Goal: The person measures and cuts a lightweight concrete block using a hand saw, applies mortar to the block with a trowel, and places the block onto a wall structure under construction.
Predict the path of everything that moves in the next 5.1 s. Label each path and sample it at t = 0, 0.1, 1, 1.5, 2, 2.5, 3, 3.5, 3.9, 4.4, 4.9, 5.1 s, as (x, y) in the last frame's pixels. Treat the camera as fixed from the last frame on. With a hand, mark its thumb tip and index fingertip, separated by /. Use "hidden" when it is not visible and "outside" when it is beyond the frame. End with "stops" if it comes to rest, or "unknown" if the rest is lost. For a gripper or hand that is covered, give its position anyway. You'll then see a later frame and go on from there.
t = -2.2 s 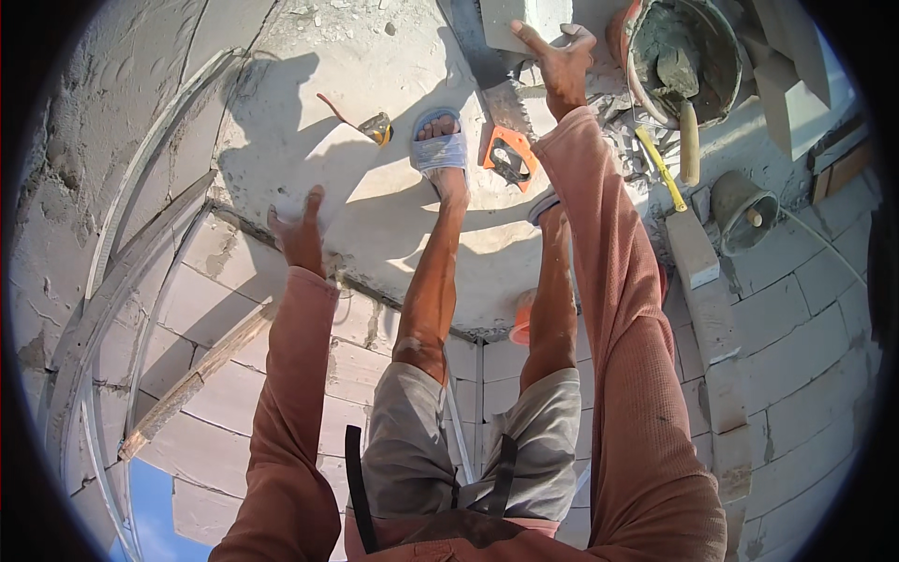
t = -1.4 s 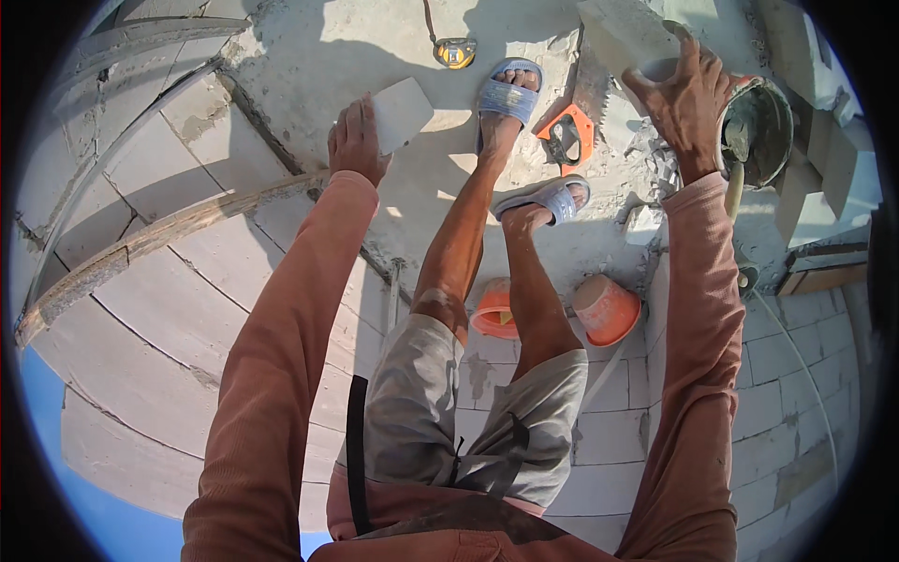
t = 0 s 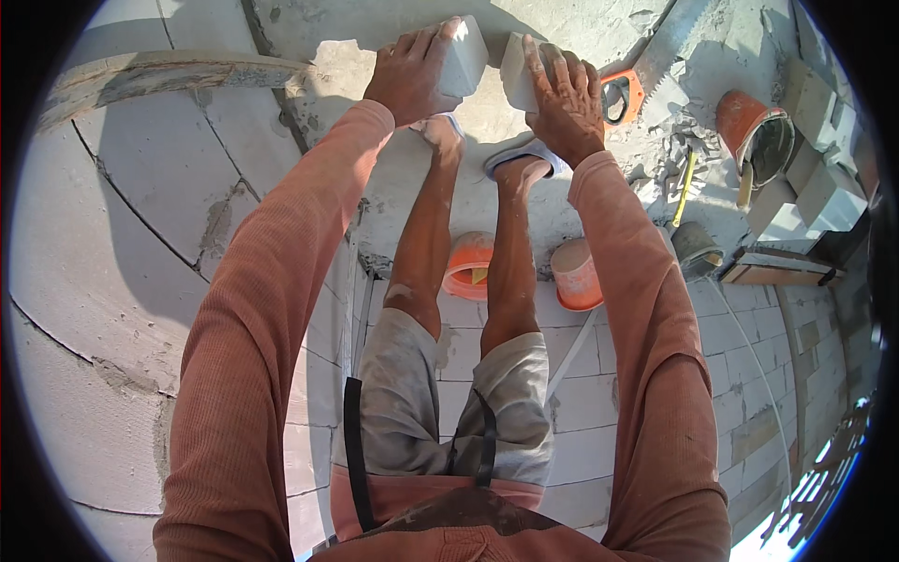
white lightweight concrete block: (531, 73) (519, 64) (527, 52) stops
yellow and black tape measure: hidden hidden hidden hidden (566, 135) (606, 99) (650, 48) (649, 50) (648, 55) (567, 222) (577, 269) (596, 314)
left hand: (455, 90)/(457, 16) (459, 84)/(468, 14) (482, 74)/(456, 6) (377, 40)/(367, 23) (543, 118)/(553, 138) (454, 89)/(457, 87) (410, 31)/(393, 32) (403, 41)/(387, 35) (391, 38)/(379, 34) (360, 81)/(359, 69) (545, 245)/(539, 234) (500, 260)/(480, 249)
right hand: (534, 101)/(528, 36) (529, 87)/(507, 26) (571, 7)/outside outside (578, 124)/(567, 110) (576, 109)/(582, 90) (632, 41)/(635, 36) (631, 50)/(629, 41) (637, 55)/(638, 48) (554, 236)/(561, 194) (562, 272)/(578, 225) (580, 294)/(581, 263)

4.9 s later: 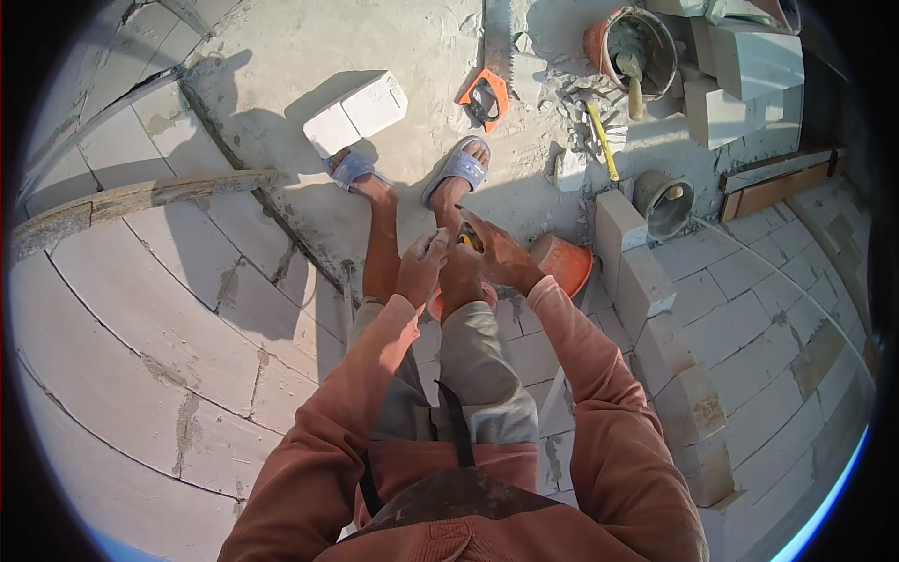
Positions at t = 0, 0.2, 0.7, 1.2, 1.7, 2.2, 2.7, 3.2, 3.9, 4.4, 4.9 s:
yellow and black tape measure: (469, 239) (495, 267) (539, 250) (506, 268) (333, 375) (182, 442) (134, 503) (145, 516) (108, 480) (97, 482) (92, 476)
left hand: (442, 232)/(446, 228) (407, 254)/(406, 256) (372, 351)/(380, 344) (365, 359)/(382, 355) (283, 373)/(281, 329) (163, 475)/(153, 383) (124, 516)/(103, 460) (133, 468)/(141, 462) (116, 452)/(120, 440) (101, 452)/(106, 447) (92, 441)/(97, 431)
right hand: (463, 248)/(468, 207) (483, 259)/(483, 236) (526, 259)/(526, 242) (483, 278)/(490, 254) (303, 367)/(304, 345) (173, 453)/(163, 411) (104, 494)/(88, 466) unknown

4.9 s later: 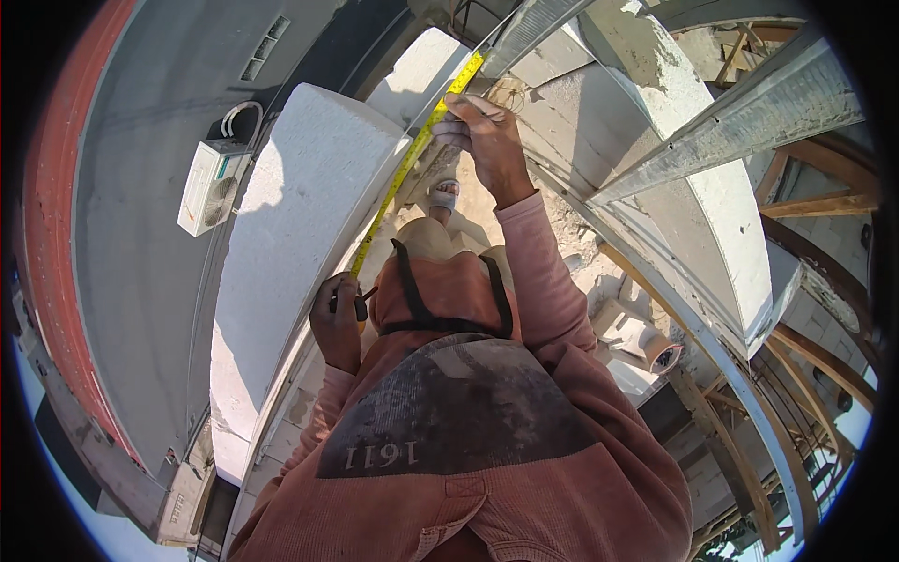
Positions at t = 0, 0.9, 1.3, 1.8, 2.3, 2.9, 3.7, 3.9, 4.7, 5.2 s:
yellow and black tape measure: (351, 306) (397, 351) (568, 342) (630, 349) (652, 344) (649, 341) (655, 335) (654, 333) (655, 334) (610, 380)
left hand: (348, 277)/(353, 275) (362, 295)/(363, 293) (540, 297)/(539, 286) (639, 304)/(628, 300) (668, 319)/(661, 317) (664, 305)/(654, 299) (668, 300)/(661, 294) (666, 296)/(659, 291) (669, 300)/(660, 290) (606, 332)/(597, 327)
right hand: (455, 96)/(445, 98) (520, 241)/(504, 244) (628, 336)/(624, 329) (706, 321)/(704, 312) (715, 311)/(713, 302) (714, 313)/(711, 304) (714, 312)/(711, 303) (714, 312)/(711, 303) (713, 313)/(711, 304) (684, 318)/(678, 311)

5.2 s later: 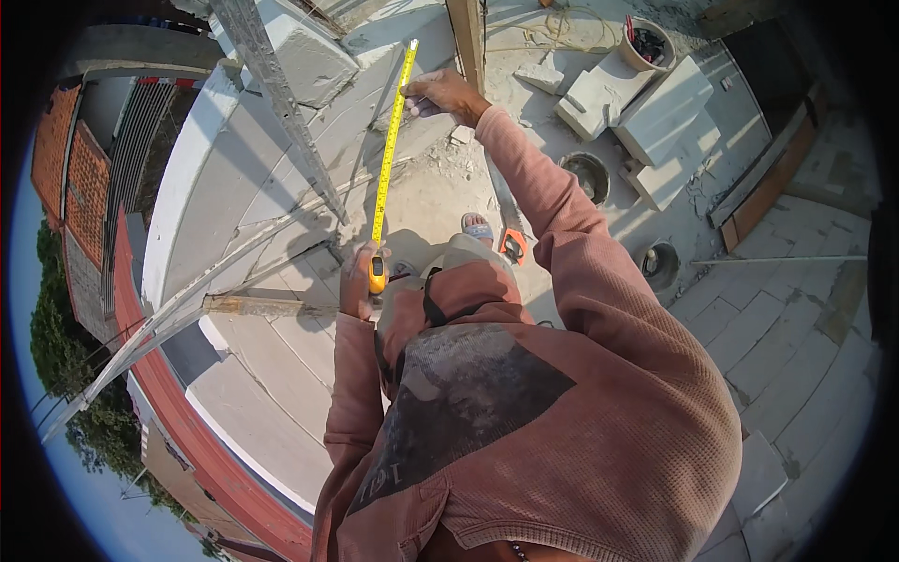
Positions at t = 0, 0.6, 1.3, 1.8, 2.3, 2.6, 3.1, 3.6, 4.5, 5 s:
white lightweight concrete block: hidden (455, 263) (455, 263) (455, 263) (455, 263) (455, 263) (455, 263) (456, 247) (469, 233) (463, 224)
yellow and black tape measure: (377, 273) (388, 377) (500, 378) (622, 315) (656, 200) (656, 188) (658, 195) stops
hand saw with orange handle: (507, 218) (507, 218) (507, 218) (507, 218) (507, 218) (507, 218) (507, 218) (507, 218) (503, 239) (511, 256)
left hand: (368, 241)/(380, 240) (392, 365)/(400, 333) (514, 384)/(495, 341) (537, 370)/(523, 353) (491, 412)/(479, 413) (493, 395)/(475, 395) (460, 284)/(439, 259) (456, 246)/(446, 218) (463, 234)/(459, 198) (454, 201)/(447, 200)
right hand: (404, 84)/(404, 90) (488, 274)/(486, 277) (513, 369)/(496, 365) (622, 301)/(614, 299) (644, 200)/(654, 190) (647, 187)/(660, 179) (526, 279)/(527, 272) (510, 268)/(513, 257) (509, 271)/(511, 273) (513, 286)/(512, 287)

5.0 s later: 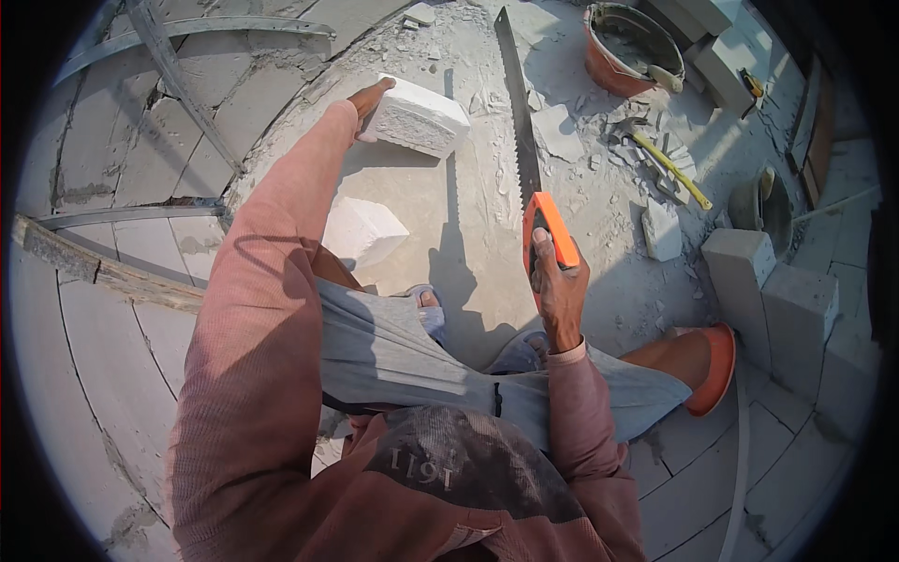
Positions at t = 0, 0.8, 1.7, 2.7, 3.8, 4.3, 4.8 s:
white lightweight concrete block: (364, 233) (364, 233) (364, 233) (364, 233) (443, 206) (449, 201) (423, 213)
hand saw with orange handle: (527, 162) (532, 132) (513, 114) (523, 120) (539, 136) (547, 139) (498, 145)
left hand: (401, 76)/(394, 96) (439, 144)/(417, 84) (437, 140)/(414, 88) (396, 228)/(355, 171) (441, 190)/(397, 155) (458, 175)/(410, 161) (442, 239)/(435, 159)
right hand: (541, 228)/(535, 242) (542, 200)/(537, 221) (521, 183)/(519, 196) (530, 190)/(527, 205) (551, 190)/(543, 208) (538, 193)/(547, 213) (509, 230)/(517, 217)

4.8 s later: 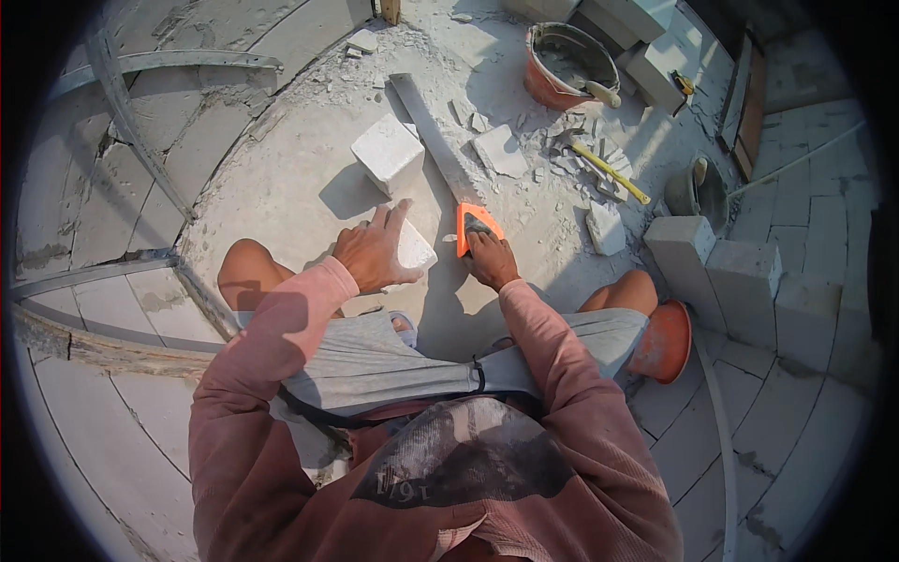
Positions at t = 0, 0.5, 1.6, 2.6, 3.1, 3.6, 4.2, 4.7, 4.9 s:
white lightweight concrete block: (402, 249) (458, 168) (445, 82) (306, 205) (398, 200) (363, 216) (399, 177) (386, 179) (384, 181)
white lightweight concrete block: (388, 153) (388, 153) (388, 153) (368, 105) (361, 108) stops
left hand: (416, 269)/(399, 193) (449, 154)/(409, 108) (448, 51)/(414, 58) (245, 191)/(268, 181) (363, 177)/(359, 170) (353, 204)/(333, 196) (408, 202)/(415, 142) (410, 146)/(407, 142) (405, 152)/(406, 149)
right hand: (466, 249)/(472, 236) (598, 91)/(610, 97) (546, 103)/(554, 99) (368, 89)/(380, 69) (509, 177)/(512, 162) (577, 94)/(581, 84) (464, 245)/(474, 224) (459, 235)/(473, 253) (453, 250)/(469, 264)

